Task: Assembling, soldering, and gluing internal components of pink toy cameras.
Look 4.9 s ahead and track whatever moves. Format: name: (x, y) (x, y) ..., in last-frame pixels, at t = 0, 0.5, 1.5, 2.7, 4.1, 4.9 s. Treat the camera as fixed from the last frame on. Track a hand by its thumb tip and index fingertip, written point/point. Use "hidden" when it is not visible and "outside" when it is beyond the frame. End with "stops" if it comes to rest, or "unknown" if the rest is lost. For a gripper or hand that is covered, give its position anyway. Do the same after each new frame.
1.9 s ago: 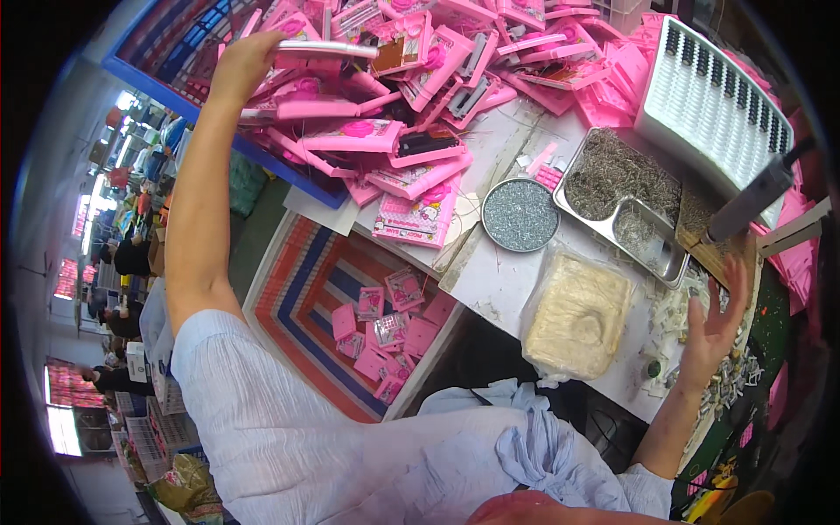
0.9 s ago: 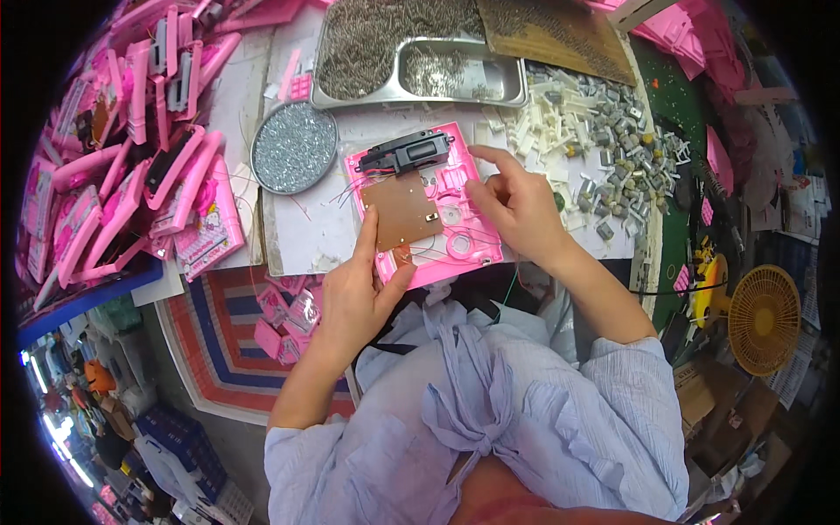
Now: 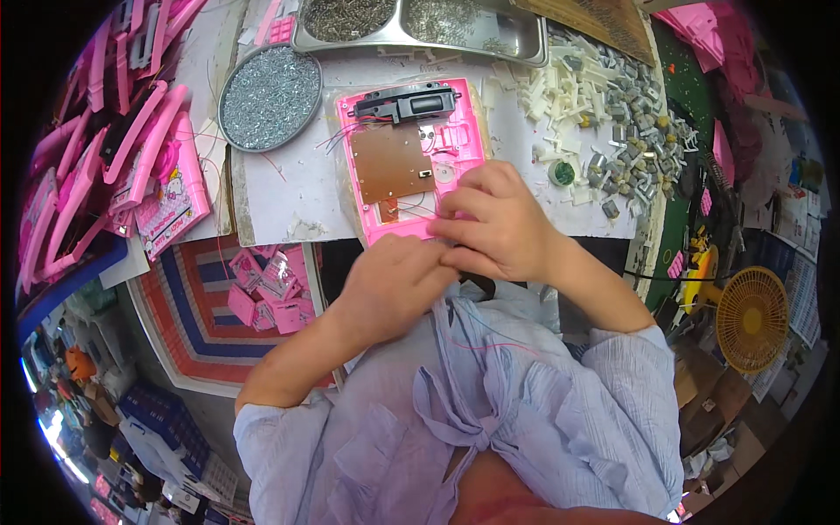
white plastic lever piece: hidden hidden hidden hidden (580, 136) (502, 210)
left hand: (437, 279)/(439, 267) (403, 292)/(395, 288) (381, 267)/(376, 253) (376, 257)/(373, 242) (462, 42)/(460, 35) (427, 207)/(448, 197)
right hand: (451, 258)/(433, 219) (396, 264)/(381, 241) unknown

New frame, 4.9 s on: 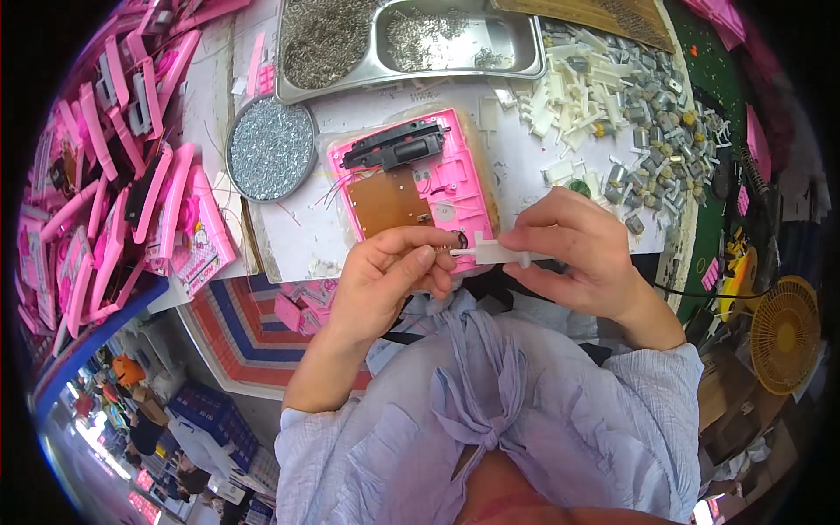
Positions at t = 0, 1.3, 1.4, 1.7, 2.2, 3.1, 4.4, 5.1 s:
white plastic lever piece: (499, 252) (542, 240) (540, 237) (485, 212) (453, 211) stops
small gray button component: hidden hidden hidden hidden hidden (615, 175) (612, 233) (605, 186)
left hand: (425, 251)/(449, 235) (458, 204)/(450, 189) (459, 203)/(451, 190) (404, 197)/(402, 188) (415, 196)/(408, 192) (397, 205)/(395, 188) outside (604, 38)/(599, 33)
right hand: (517, 265)/(510, 238) (549, 252)/(550, 226) (548, 250)/(549, 223) (507, 223)/(500, 200) (483, 219)/(471, 202) (631, 180)/(620, 168) (612, 257)/(599, 206) (602, 208)/(600, 169)

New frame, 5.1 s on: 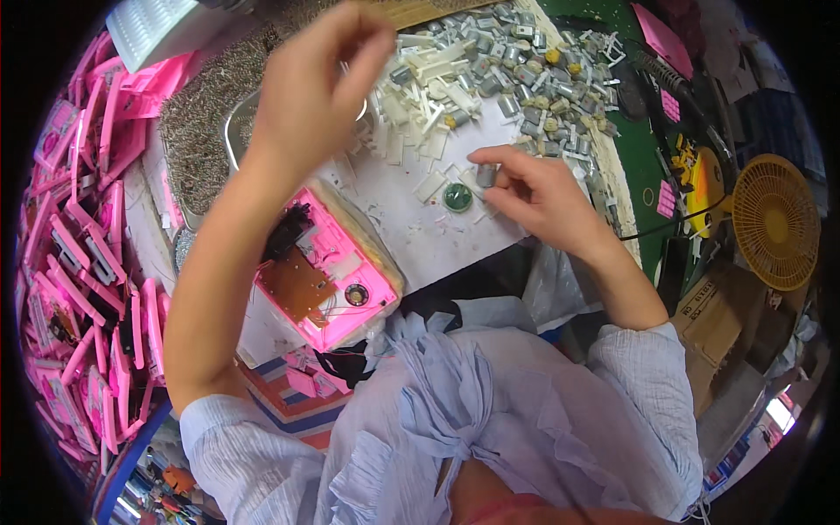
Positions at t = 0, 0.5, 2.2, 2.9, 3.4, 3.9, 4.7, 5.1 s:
small gray button component: (486, 175) (474, 186) (379, 315) (379, 282) (337, 234) (340, 227) hidden hidden
left hand: (384, 47)/(384, 43) (369, 325)/(369, 318) (368, 321)/(353, 318) (349, 306)/(317, 289) (345, 296)/(338, 279) (293, 288)/(287, 286) (268, 324)/(249, 320) (285, 310)/(267, 302)
right hand: (492, 198)/(473, 161) (483, 194)/(459, 169) (396, 319)/(361, 311) (400, 285)/(378, 282) (355, 234)/(332, 218) (357, 227)/(340, 216) (319, 288)/(307, 274) (304, 254)/(291, 249)

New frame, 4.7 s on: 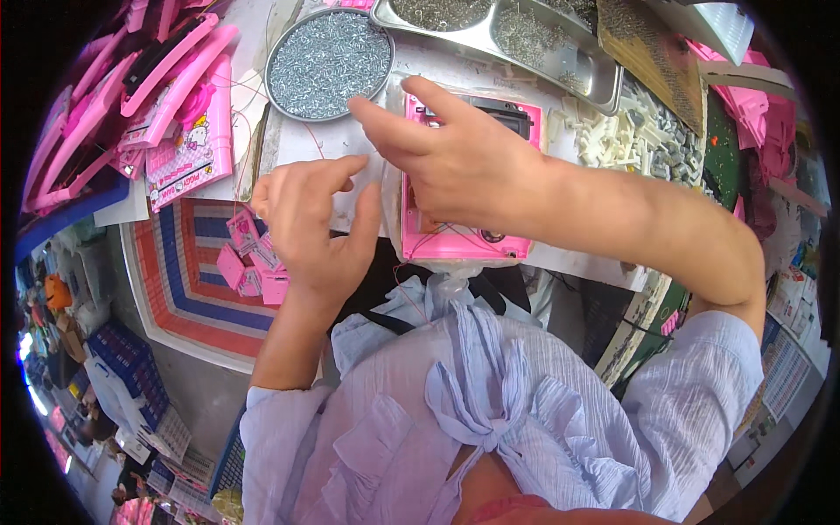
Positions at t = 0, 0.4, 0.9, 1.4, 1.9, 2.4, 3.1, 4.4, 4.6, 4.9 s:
black soldering iron: hidden hidden hidden hidden (726, 284) (726, 335) (592, 248) stops
left hand: (369, 185)/(365, 161) (407, 186)/(410, 162) (506, 155)/(508, 144) (506, 151)/(507, 145) (511, 169)/(507, 160) (501, 169)/(499, 160) (503, 168)/(504, 159) stops
right hand: (443, 194)/(439, 170) (484, 155)/(482, 140) (523, 159)/(533, 151) (522, 163)/(527, 148) (717, 308)/(712, 295) (724, 353)/(724, 343) (579, 263)/(593, 244) stops

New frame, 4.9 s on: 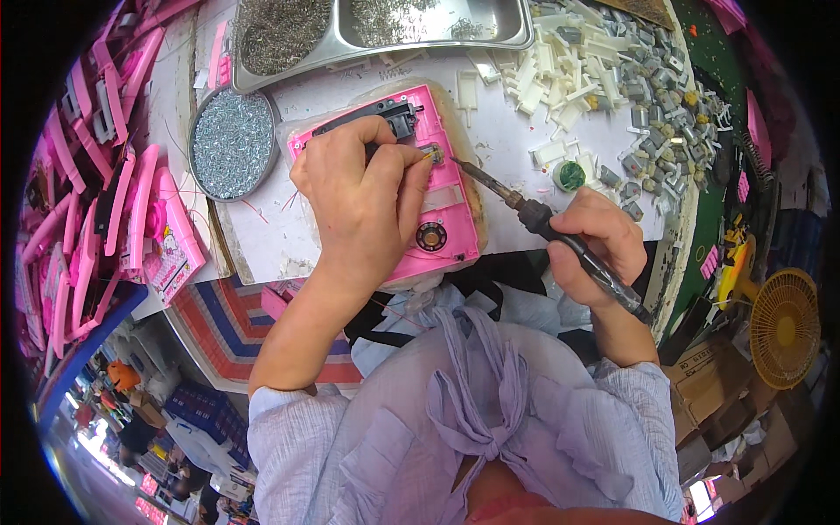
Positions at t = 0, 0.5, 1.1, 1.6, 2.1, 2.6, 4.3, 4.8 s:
black soldering iron: (551, 230) (542, 214) (532, 222) (541, 215) (561, 209) (554, 201) (533, 213) (548, 207)
left hand: (422, 164)/(411, 158) (422, 163)/(416, 155) (423, 162)/(415, 158) (423, 162)/(415, 158) (400, 182)/(386, 158) (413, 157)/(410, 144) (419, 168)/(418, 159) (420, 170)/(418, 159)
right hand: (545, 243)/(557, 218) (536, 225)/(547, 198) (524, 229)/(533, 215) (533, 225)/(545, 203) (552, 216)/(568, 194) (547, 213)/(562, 187) (532, 222)/(541, 198) (545, 220)/(557, 197)

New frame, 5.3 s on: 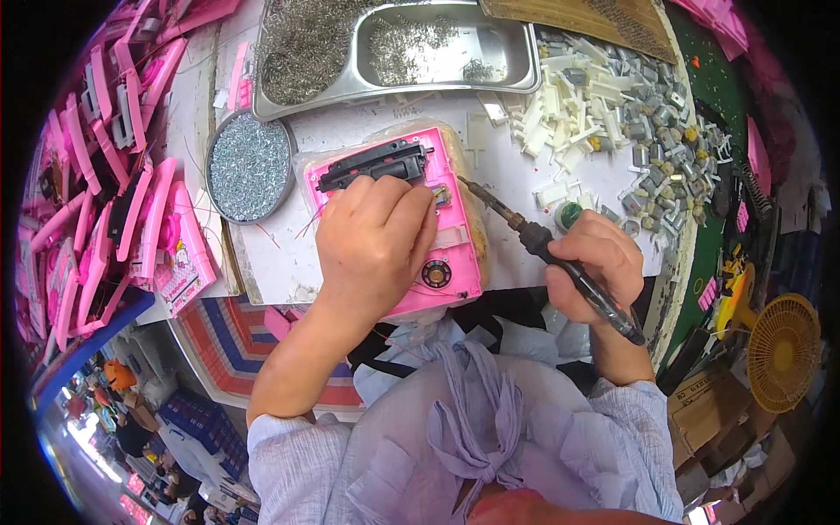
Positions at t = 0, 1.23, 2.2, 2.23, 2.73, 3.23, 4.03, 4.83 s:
black soldering iron: (550, 251) (552, 236) (415, 141) (416, 141) (411, 146) (403, 142) (395, 162) (494, 159)
left hand: (421, 208)/(426, 194) (317, 218)/(311, 205) (373, 194)/(378, 182) (372, 193)/(377, 181) (383, 195)/(382, 185) (379, 199)/(384, 191) (367, 192)/(373, 185) (375, 196)/(364, 195)
right hand: (545, 262)/(558, 241) (548, 253)/(561, 224) (395, 183)/(379, 117) (396, 183)/(382, 115) (396, 183)/(378, 126) (389, 183)/(366, 124) (390, 201)/(360, 146) (450, 204)/(462, 149)

